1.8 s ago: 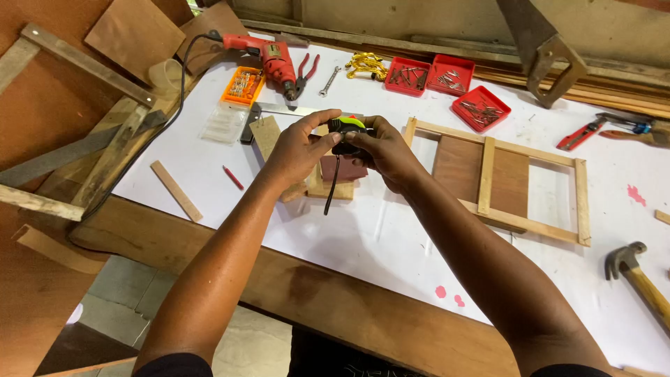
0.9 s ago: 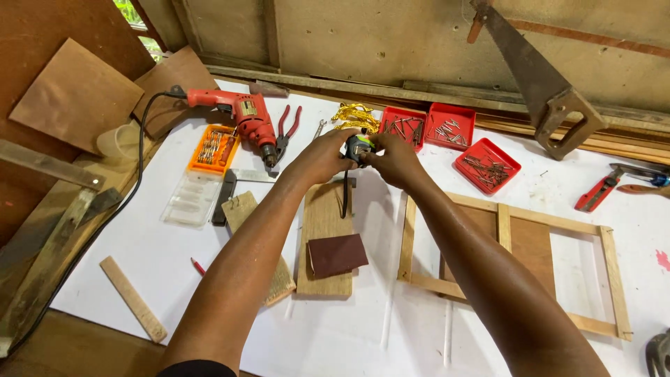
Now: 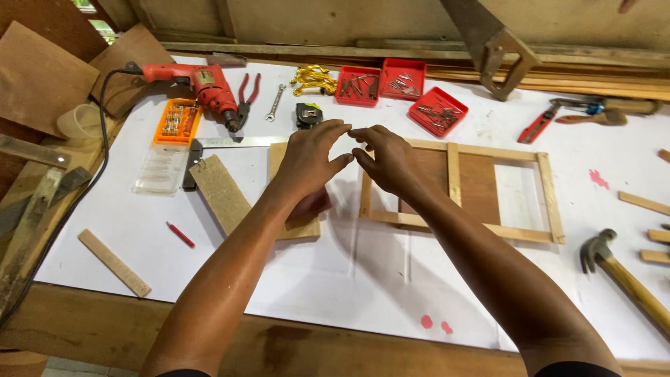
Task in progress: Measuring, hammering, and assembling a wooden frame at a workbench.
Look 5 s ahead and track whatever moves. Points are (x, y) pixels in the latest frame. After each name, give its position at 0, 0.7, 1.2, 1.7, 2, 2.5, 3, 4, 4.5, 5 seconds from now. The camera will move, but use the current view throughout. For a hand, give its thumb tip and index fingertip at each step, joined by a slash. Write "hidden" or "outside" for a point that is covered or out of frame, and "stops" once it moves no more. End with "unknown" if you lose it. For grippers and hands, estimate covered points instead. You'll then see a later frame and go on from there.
small metal nail: hidden hidden hidden hidden (469, 101) (463, 149) (457, 149) (453, 146) (453, 146) (458, 152)
left hand: (352, 159)/(348, 126) (451, 151)/(454, 134) (428, 105)/(424, 105) (435, 96)/(430, 94) (461, 105)/(461, 102) (453, 150)/(444, 134) (452, 158)/(443, 144) (450, 159)/(441, 143) (451, 158)/(441, 141) (456, 153)/(445, 135)
right hand: (355, 152)/(352, 134) (483, 153)/(483, 141) (452, 100)/(452, 98) (449, 99)/(450, 95) (466, 103)/(464, 105) (465, 140)/(467, 140) (461, 143)/(463, 142) (453, 145)/(455, 142) (454, 146)/(454, 143) (468, 154)/(468, 143)

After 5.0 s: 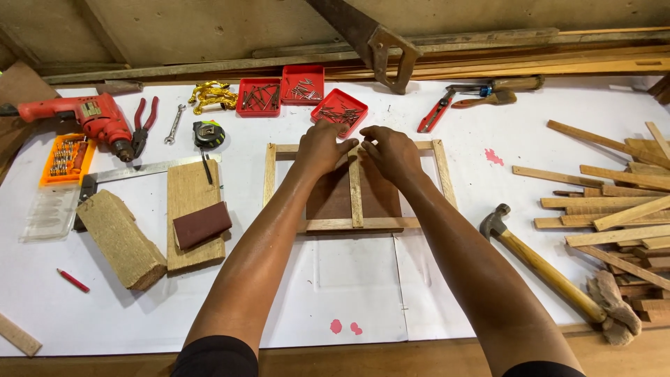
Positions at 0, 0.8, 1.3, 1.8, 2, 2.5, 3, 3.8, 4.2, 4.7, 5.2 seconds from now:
claw hammer with wooden handle: (537, 266) (502, 238) (481, 222) (457, 195) (418, 171) (386, 146) (386, 148) (391, 135) (387, 146) (387, 144) (392, 129)
left hand: (356, 143)/(345, 127) (493, 238)/(497, 219) (498, 238)/(505, 225) (430, 186)/(441, 169) (384, 168)/(393, 147) (358, 159)/(342, 129) (359, 162)/(346, 133) stops
right hand: (363, 143)/(363, 132) (500, 245)/(510, 225) (514, 249)/(512, 232) (446, 203)/(449, 180) (405, 182)/(405, 161) (372, 146)/(368, 124) (375, 148)/(372, 126) (381, 135)/(379, 109) (378, 146)/(373, 125) (379, 147)/(373, 124) (384, 134)/(382, 106)

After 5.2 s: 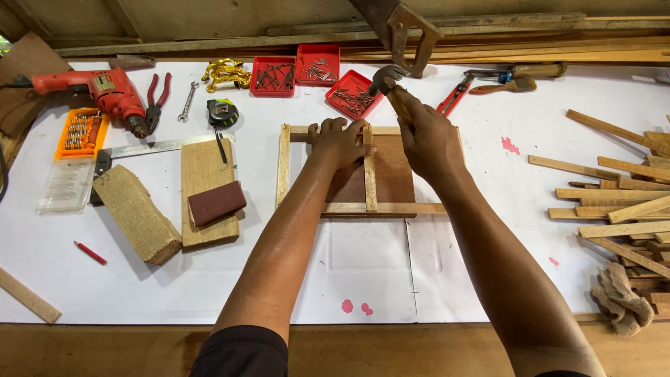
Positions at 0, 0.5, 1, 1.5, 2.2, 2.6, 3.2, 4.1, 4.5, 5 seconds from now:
claw hammer with wooden handle: (407, 116) (399, 135) (398, 136) (404, 121) (406, 123) (403, 134) (405, 137) (411, 123) (404, 136) (404, 136)
right hand: (402, 118)/(401, 89) (390, 135)/(385, 114) (390, 137)/(385, 115) (398, 124)/(393, 99) (400, 124)/(394, 100) (395, 131)/(393, 113) (394, 129)/(395, 121) (405, 115)/(405, 99) (395, 130)/(397, 122) (396, 129)/(397, 121)

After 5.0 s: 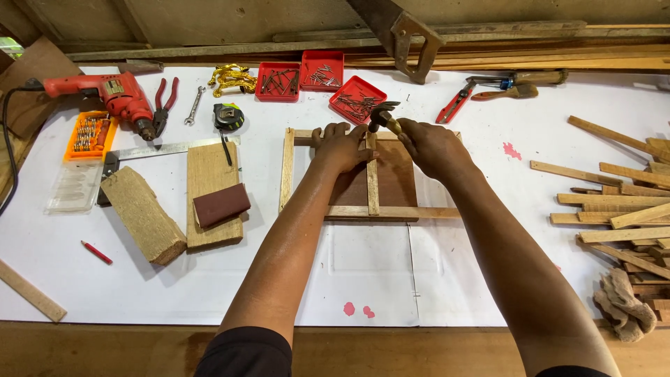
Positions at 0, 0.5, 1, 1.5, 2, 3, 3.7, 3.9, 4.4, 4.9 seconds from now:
claw hammer with wooden handle: (405, 138) (433, 144) (512, 182) (512, 218) (528, 231) stops
left hand: (379, 156)/(365, 126) (382, 141)/(366, 110) (493, 166)/(491, 137) (488, 189)/(489, 184) (465, 186)/(471, 166) (371, 214)/(366, 206) (373, 213)/(367, 201) (369, 216)/(362, 203) (362, 218)/(357, 205) (360, 220)/(357, 203)
right hand: (398, 132)/(398, 124) (428, 138)/(432, 125) (507, 187)/(519, 170) (510, 215)/(520, 205) (480, 203)/(486, 180) (379, 214)/(384, 209) (380, 212)/(382, 201) (376, 214)/(377, 204) (370, 218)/(374, 208) (370, 217)/(372, 204)

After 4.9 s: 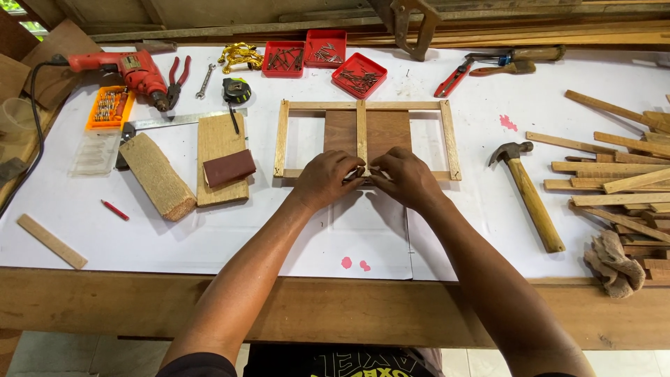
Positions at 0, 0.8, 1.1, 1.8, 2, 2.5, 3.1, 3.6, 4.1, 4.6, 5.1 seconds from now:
short thin wooden strip: (52, 241) (52, 241) (52, 241) (52, 241) (44, 239) (45, 233) (55, 189) (110, 166) (126, 172) (123, 170) (116, 168)
left hand: (363, 181)/(360, 165) (257, 190)/(248, 174) (167, 203)/(153, 191) (29, 257)/(10, 252) (33, 258)/(19, 254) (34, 248)/(18, 236) (45, 201)/(36, 186) (122, 183)/(112, 168) (142, 188)/(131, 171) stops
right hand: (372, 178)/(374, 166) (260, 184)/(254, 168) (169, 196)/(158, 180) (37, 257)/(20, 243) (32, 258)/(22, 243) (26, 248)/(21, 233) (51, 217)/(47, 193) (131, 192)/(125, 165) (137, 209)/(152, 190) (142, 194)/(152, 188) (141, 199)/(151, 186)

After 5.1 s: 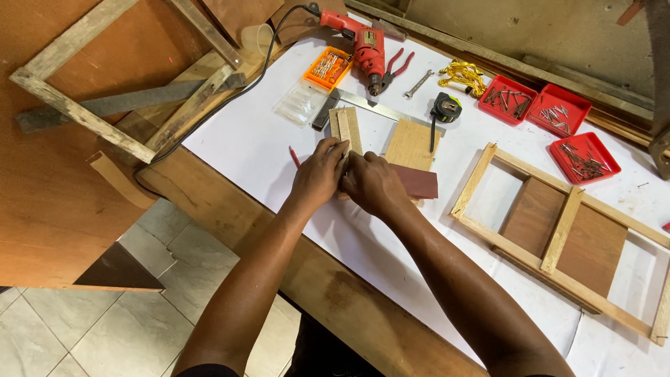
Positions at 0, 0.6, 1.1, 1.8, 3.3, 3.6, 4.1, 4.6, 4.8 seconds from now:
folded maroon sandpaper: (415, 181) (406, 185) (375, 161) (350, 173) (350, 172) (350, 169) (345, 133) (343, 129) (345, 140)
left hand: (344, 161)/(344, 142) (399, 197)/(405, 175) (369, 169)/(373, 161) (335, 183)/(340, 161) (337, 186)/(342, 170) (334, 181)/(342, 166) (334, 138)/(339, 124) (331, 135)/(336, 119) (331, 148)/(338, 133)
right hand: (343, 176)/(352, 166) (417, 208)/(407, 177) (394, 173)/(379, 163) (361, 190)/(345, 159) (367, 189)/(348, 172) (363, 189)/(348, 167) (351, 139)/(340, 126) (346, 136)/(341, 116) (354, 149)/(343, 129)

